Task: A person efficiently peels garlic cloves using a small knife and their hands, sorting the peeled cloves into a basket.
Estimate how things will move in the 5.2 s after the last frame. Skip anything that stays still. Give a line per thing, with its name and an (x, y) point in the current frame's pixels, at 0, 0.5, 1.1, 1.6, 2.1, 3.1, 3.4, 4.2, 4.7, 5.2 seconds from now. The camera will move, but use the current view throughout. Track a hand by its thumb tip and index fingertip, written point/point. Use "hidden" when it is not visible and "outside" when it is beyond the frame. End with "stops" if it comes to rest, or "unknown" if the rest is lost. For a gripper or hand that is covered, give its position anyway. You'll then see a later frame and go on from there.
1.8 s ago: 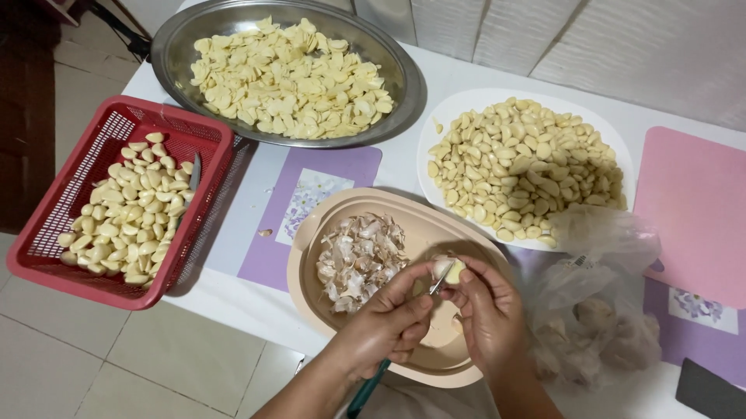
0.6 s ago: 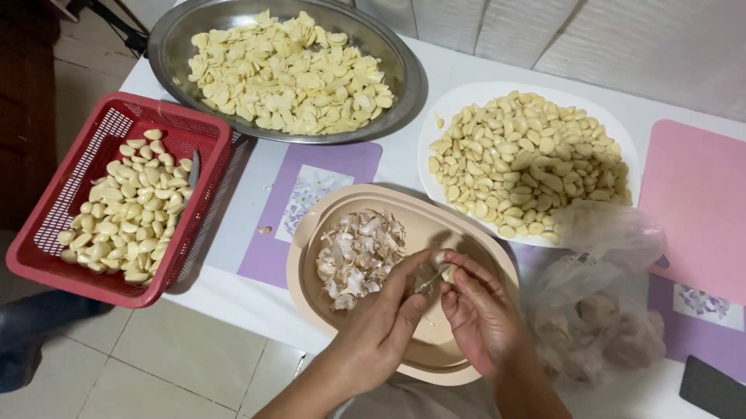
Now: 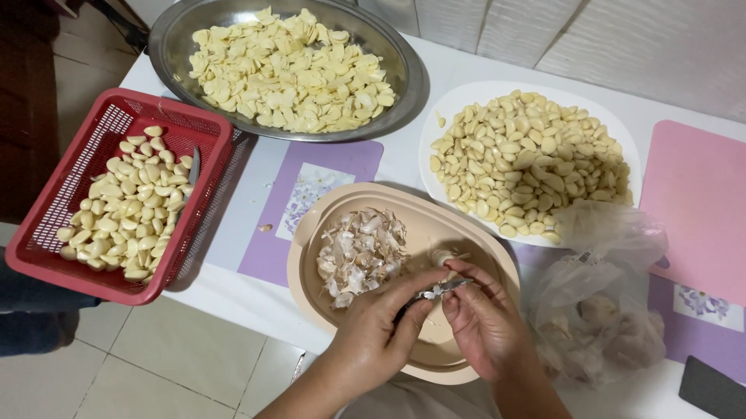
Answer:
small knife with teal handle: (414, 300) (411, 299) (401, 298) (366, 279) (401, 307) (375, 286) (382, 292) (174, 219) (360, 283) (399, 300)
plump garlic clove: (449, 285) (449, 287) (449, 280) (444, 283) (436, 281) (442, 275) (439, 282) (201, 215) hidden hidden
garlic clove: hidden hidden hidden hidden hidden (458, 306) (453, 307) (428, 295) (435, 278) (443, 277)
left hand: (426, 306)/(444, 275) (419, 299)/(440, 280) (419, 301)/(435, 276) (384, 283)/(394, 251) (413, 310)/(430, 274) (378, 292)/(385, 263) (387, 299)/(400, 271) (197, 227)/(196, 210) (362, 281)/(373, 282) (414, 305)/(427, 271)
right hand: (461, 287)/(455, 265) (461, 288)/(452, 262) (452, 295)/(444, 262) (454, 298)/(445, 272) (446, 295)/(442, 272) (458, 284)/(447, 256) (451, 284)/(441, 268) (434, 305)/(423, 275) (445, 288)/(430, 263) (456, 286)/(443, 257)

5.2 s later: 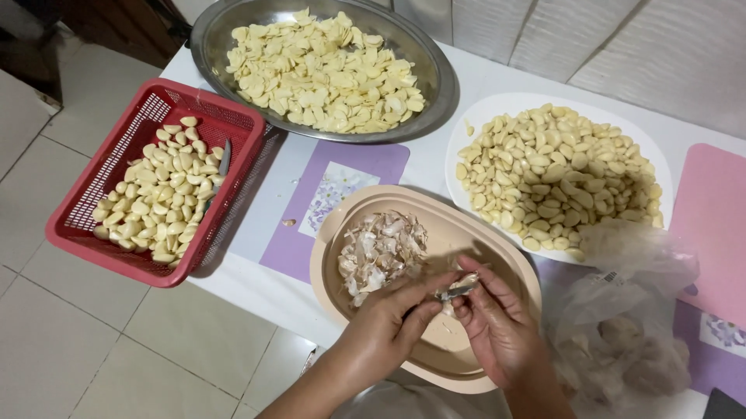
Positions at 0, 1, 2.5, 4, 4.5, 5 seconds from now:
small knife with teal handle: (422, 304) (425, 300) (383, 275) (413, 296) (415, 298) (403, 279)
garlic clove: (464, 283) (461, 283) (449, 283) stops
left hand: (437, 309)/(453, 276) (435, 305)/(453, 286) (396, 283)/(404, 254) (422, 300)/(441, 273) (423, 304)/(440, 271) (415, 283)/(431, 258)
right hand: (477, 293)/(464, 262) (466, 294)/(455, 263) (458, 294)/(454, 271) (448, 298)/(455, 273) stops

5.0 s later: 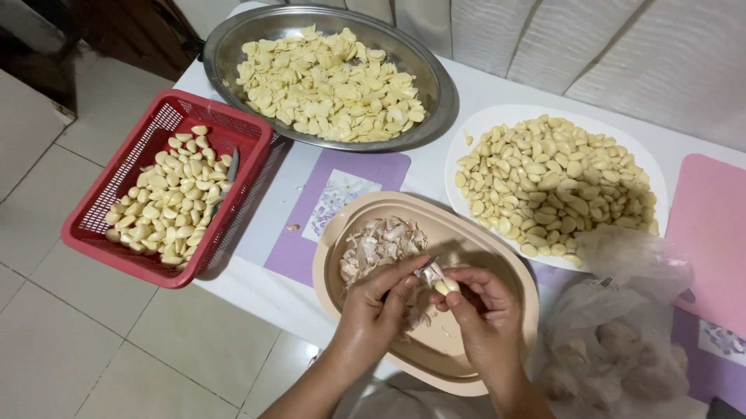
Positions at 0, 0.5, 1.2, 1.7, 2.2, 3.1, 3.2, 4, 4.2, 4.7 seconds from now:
small knife with teal handle: (402, 282) (385, 268) (392, 294) (393, 306) (397, 309) (384, 285) (390, 285) (374, 282) (364, 282) (338, 271)
garlic clove: (444, 286) (451, 279) (432, 283) (427, 291) (434, 308) (419, 284) (421, 283) (432, 279) (440, 275) (373, 263)
small garlic clove: hidden hidden hidden (441, 280) (453, 268) (435, 291) (438, 288) hidden hidden hidden
left hand: (414, 286)/(429, 261) (391, 274)/(402, 248) (427, 290)/(419, 289) (418, 280)/(426, 270) (428, 301)/(434, 293) (410, 292)/(410, 274) (411, 293)/(414, 279) (394, 280)/(396, 289) (391, 282)/(389, 290) (360, 269)/(362, 269)
right hand: (447, 300)/(453, 273) (466, 288)/(462, 262) (440, 299)/(439, 277) (450, 291)/(446, 268) (461, 278)/(457, 251) (424, 304)/(423, 284) (424, 301)/(427, 280) (442, 293)/(437, 271) (450, 288)/(445, 267) (424, 298)/(413, 276)

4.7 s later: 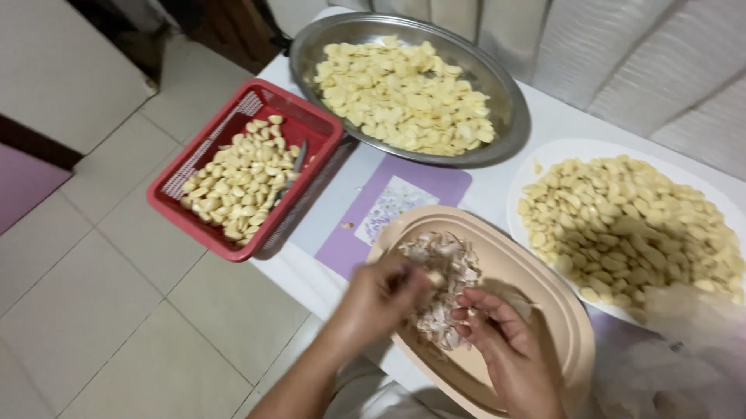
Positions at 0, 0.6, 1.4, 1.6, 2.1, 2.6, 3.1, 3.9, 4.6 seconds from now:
small knife with teal handle: (399, 279) (450, 315) (468, 332) (465, 331) (468, 331) (466, 329) (466, 329) (452, 313) (465, 332)
left hand: (421, 282)/(423, 282) (461, 325)/(482, 292) (477, 341)/(500, 317) (477, 342)/(498, 313) (480, 337)/(495, 315) (475, 340)/(495, 316) (475, 339)/(493, 320) (463, 324)/(476, 296) (471, 327)/(490, 317)
right hand: (477, 323)/(467, 298) (491, 325)/(497, 286) (513, 332)/(508, 303) (507, 332)/(503, 303) (503, 331)/(503, 305) (503, 330)/(498, 302) (500, 332)/(495, 304) (493, 335)/(499, 308) (489, 333)/(497, 309)

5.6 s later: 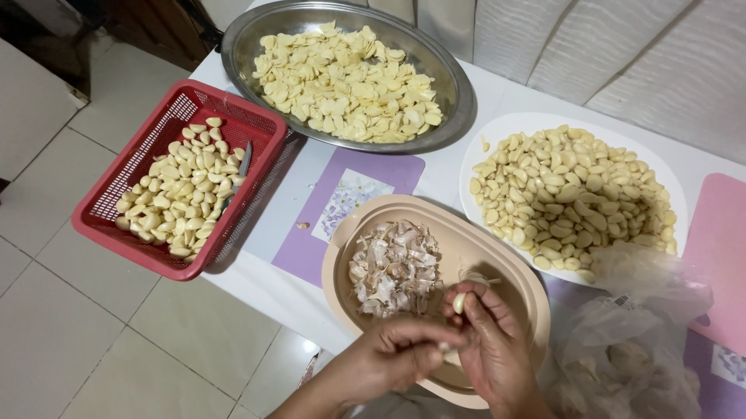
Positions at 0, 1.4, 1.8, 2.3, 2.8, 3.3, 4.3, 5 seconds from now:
small knife with teal handle: hidden (408, 305) (171, 200) (381, 274) (403, 290) (425, 320) (403, 324) (420, 316)
small garlic clove: (459, 303) (419, 311) hidden hidden hidden hidden hidden hidden
round garlic clove: hidden hidden (450, 299) (446, 305) (438, 311) (454, 300) (459, 299) (450, 297)
left hand: (440, 363)/(460, 350) (413, 319)/(418, 283) (188, 199)/(181, 193) (383, 283)/(397, 264) (409, 296)/(423, 276) (432, 328)/(445, 295) (419, 299)/(434, 279) (432, 326)/(446, 297)
right hand: (468, 300)/(457, 291) (424, 327)/(420, 307) (490, 292)/(477, 267) (447, 313)/(441, 302) (434, 321)/(438, 307) (456, 317)/(450, 289) (456, 313)/(462, 295) (448, 315)/(447, 282)

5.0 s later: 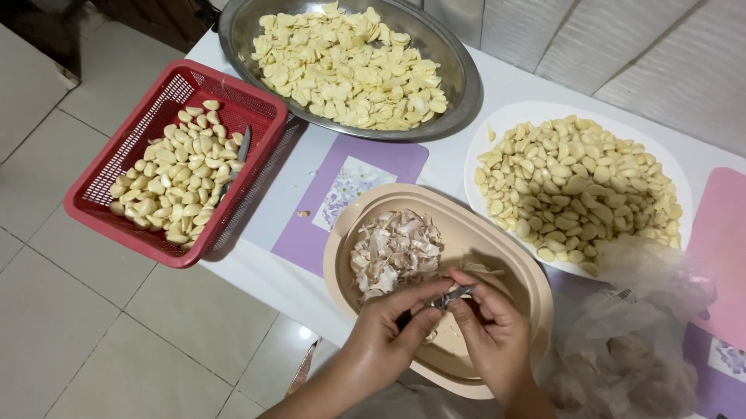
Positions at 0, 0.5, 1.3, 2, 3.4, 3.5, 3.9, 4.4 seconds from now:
small knife with teal handle: (424, 307) (426, 301) (404, 289) (420, 306) (426, 308) (426, 308) (428, 307) (398, 269)
left hand: (437, 318)/(452, 288) (436, 311)/(450, 287) (416, 298)/(423, 264) (430, 314)/(446, 289) (433, 318)/(447, 290) (433, 320)/(448, 293) (438, 316)/(451, 293) (407, 279)/(415, 256)
right hand: (451, 307)/(452, 273) (447, 303)/(454, 271) (464, 297)/(465, 267) (455, 309)/(454, 286) (460, 311)/(456, 278) (460, 312)/(456, 278) (469, 304)/(465, 270) (452, 312)/(453, 283)

